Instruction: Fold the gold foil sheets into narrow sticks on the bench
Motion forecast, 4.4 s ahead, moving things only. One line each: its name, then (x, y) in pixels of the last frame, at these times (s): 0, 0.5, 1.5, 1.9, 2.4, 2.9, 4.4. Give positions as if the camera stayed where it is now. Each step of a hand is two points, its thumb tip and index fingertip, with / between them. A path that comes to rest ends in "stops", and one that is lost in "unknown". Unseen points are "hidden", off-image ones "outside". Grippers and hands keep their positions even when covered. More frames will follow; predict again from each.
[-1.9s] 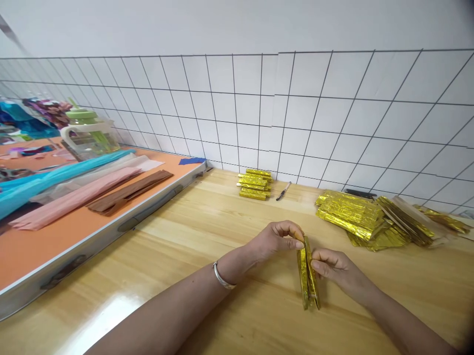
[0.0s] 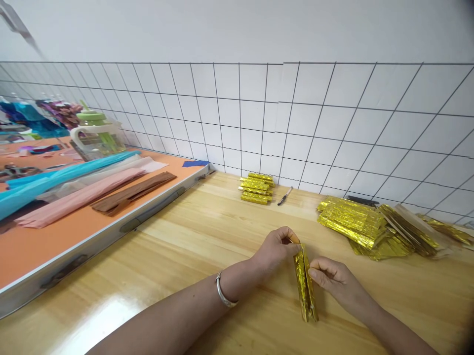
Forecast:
folded gold foil sheet: (305, 283) (305, 283) (303, 287) (303, 290) (304, 290) (304, 291) (301, 294)
left hand: (304, 248)/(298, 247) (307, 249)/(301, 248) (311, 254)/(303, 252) (314, 256)/(304, 254) (310, 258)/(305, 255) stops
right hand: (310, 271)/(316, 284) (310, 270)/(316, 285) (310, 267)/(311, 273) (311, 265)/(308, 253) (310, 265)/(308, 254) stops

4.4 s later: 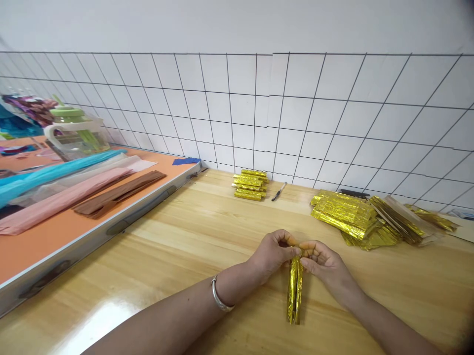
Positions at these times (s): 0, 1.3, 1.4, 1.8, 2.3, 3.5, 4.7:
folded gold foil sheet: (295, 286) (311, 286) (311, 286) (312, 285) (311, 284) (313, 277) (304, 251)
left hand: (304, 252)/(296, 249) (299, 252)/(295, 251) (298, 253)/(294, 251) (298, 254)/(294, 252) (297, 253)/(293, 252) (305, 251)/(294, 246) (298, 253)/(299, 238)

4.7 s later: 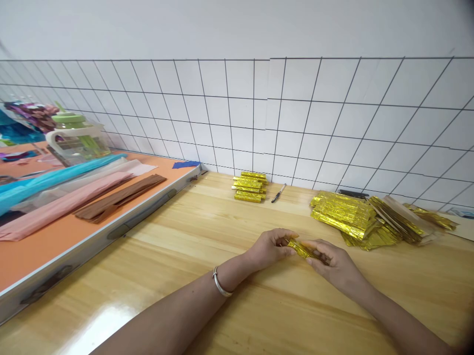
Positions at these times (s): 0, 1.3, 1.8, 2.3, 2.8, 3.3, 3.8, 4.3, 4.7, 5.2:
folded gold foil sheet: (304, 251) (312, 240) (313, 249) (308, 255) stops
left hand: (298, 253)/(299, 239) (305, 257)/(296, 252) (303, 271)/(298, 265) (305, 255)/(306, 232) (307, 258)/(315, 247) (308, 259)/(315, 250) (303, 256)/(316, 248) (302, 257)/(315, 246) (302, 253)/(313, 247) (302, 255)/(311, 248)
right hand: (310, 260)/(301, 245) (332, 236)/(332, 227) (326, 242)/(324, 231) (321, 248)/(319, 238) (318, 255)/(315, 249) (320, 255)/(316, 252) (321, 255)/(316, 253) (322, 255)/(318, 255) stops

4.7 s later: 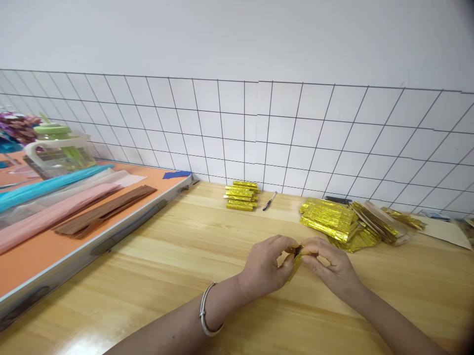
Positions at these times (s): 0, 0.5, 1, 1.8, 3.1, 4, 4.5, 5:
folded gold foil sheet: (295, 259) (295, 260) (295, 262) (294, 265) (297, 264) (293, 270) (295, 269) (295, 265)
left hand: (290, 257)/(299, 250) (290, 258)/(298, 251) (289, 256)/(298, 252) (288, 253)/(296, 252) (292, 261)/(303, 256) (297, 260)/(296, 255) (299, 266)/(298, 259) (299, 267)/(295, 262)
right hand: (307, 257)/(303, 258) (307, 259)/(303, 260) (306, 260)/(302, 261) (309, 266)/(300, 263) (309, 263)/(302, 260) (306, 263)/(308, 263) (309, 264)/(309, 266) (306, 264)/(305, 260)

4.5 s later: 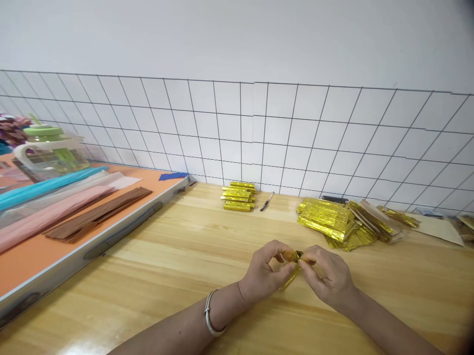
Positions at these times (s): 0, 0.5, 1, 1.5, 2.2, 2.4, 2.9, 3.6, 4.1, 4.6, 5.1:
folded gold foil sheet: (291, 268) (291, 264) (288, 260) (288, 262) (291, 261) (291, 261) (288, 264) (292, 272) (285, 248) stops
left hand: (295, 265)/(294, 259) (295, 267)/(291, 261) (292, 267)/(288, 260) (291, 269)/(293, 262) (285, 265)/(288, 261) (283, 266)/(285, 265) (291, 274)/(283, 273) (291, 281)/(286, 279) (270, 258)/(274, 246) (271, 253)/(272, 248) (272, 251)/(272, 244)
right hand: (305, 264)/(305, 266) (302, 263)/(301, 259) (299, 264)/(296, 246) (297, 265)/(295, 256) (298, 265)/(297, 257) (299, 265)/(296, 259) (309, 258)/(305, 260) (308, 267)/(303, 275) (309, 248)/(304, 247) (307, 252)/(298, 250) (299, 258)/(294, 252)

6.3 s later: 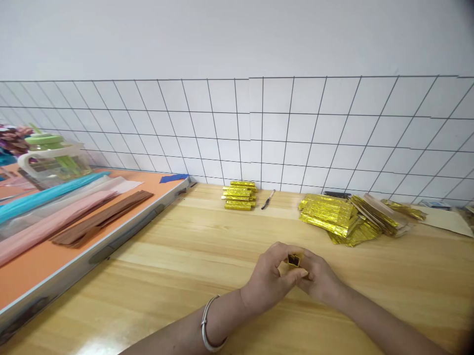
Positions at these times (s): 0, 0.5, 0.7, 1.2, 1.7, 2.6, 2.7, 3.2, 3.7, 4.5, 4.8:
folded gold foil sheet: (294, 260) (297, 267) (300, 261) (302, 267) (301, 251) (291, 249) (291, 249) (294, 247) (294, 248) (291, 254) (291, 254)
left hand: (303, 272)/(303, 253) (302, 277)/(307, 252) (301, 273)/(298, 250) (306, 279)/(305, 261) (299, 268)/(294, 248) (291, 254)/(292, 245) (291, 254)/(292, 244) (289, 253)/(289, 245) (290, 254)/(290, 255) (288, 253)/(286, 257) (288, 253)/(284, 257)
right hand: (293, 273)/(286, 262) (294, 276)/(288, 265) (297, 272)/(289, 257) (304, 276)/(293, 264) (311, 251)/(307, 245) (299, 256)/(293, 248) (300, 256)/(294, 248) (302, 254)/(299, 246) (303, 254)/(299, 252) (300, 256)/(299, 260) (298, 260)/(297, 262)

